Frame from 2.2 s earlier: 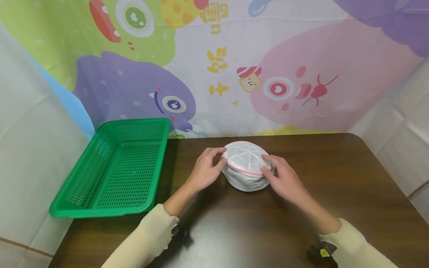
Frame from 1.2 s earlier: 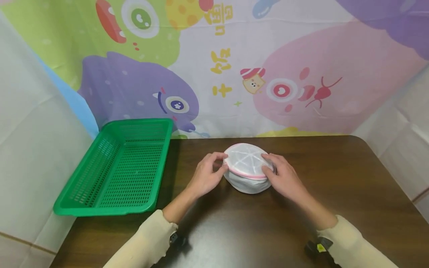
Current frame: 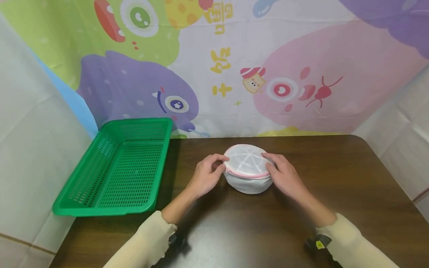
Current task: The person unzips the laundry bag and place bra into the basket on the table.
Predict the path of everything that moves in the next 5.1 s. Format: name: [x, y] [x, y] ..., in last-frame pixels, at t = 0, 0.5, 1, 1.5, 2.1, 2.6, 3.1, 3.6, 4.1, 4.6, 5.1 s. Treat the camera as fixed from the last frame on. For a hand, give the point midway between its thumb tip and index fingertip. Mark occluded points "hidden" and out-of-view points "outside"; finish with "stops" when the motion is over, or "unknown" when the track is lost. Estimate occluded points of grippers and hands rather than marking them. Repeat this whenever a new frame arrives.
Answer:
left hand: [223, 162] [222, 165] [226, 158] [225, 163] [224, 165] [223, 162] [223, 164] [221, 168] stops
right hand: [260, 157] [260, 155] [260, 161] [259, 157] [259, 155] [261, 157] [261, 154] [261, 151] [264, 147] [267, 149] [267, 158]

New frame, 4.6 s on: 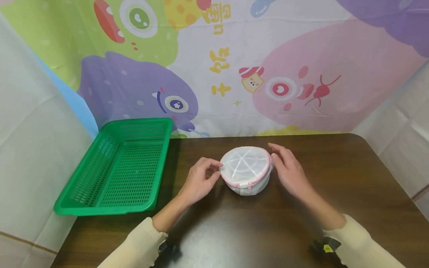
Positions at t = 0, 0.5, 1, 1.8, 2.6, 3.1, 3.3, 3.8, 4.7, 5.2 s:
left hand: [218, 168] [219, 168] [226, 172] [230, 177] [236, 182] stops
right hand: [266, 148] [267, 157] [267, 162] [264, 177] [257, 184] [250, 189] [247, 190] [246, 189] [248, 186] [250, 185]

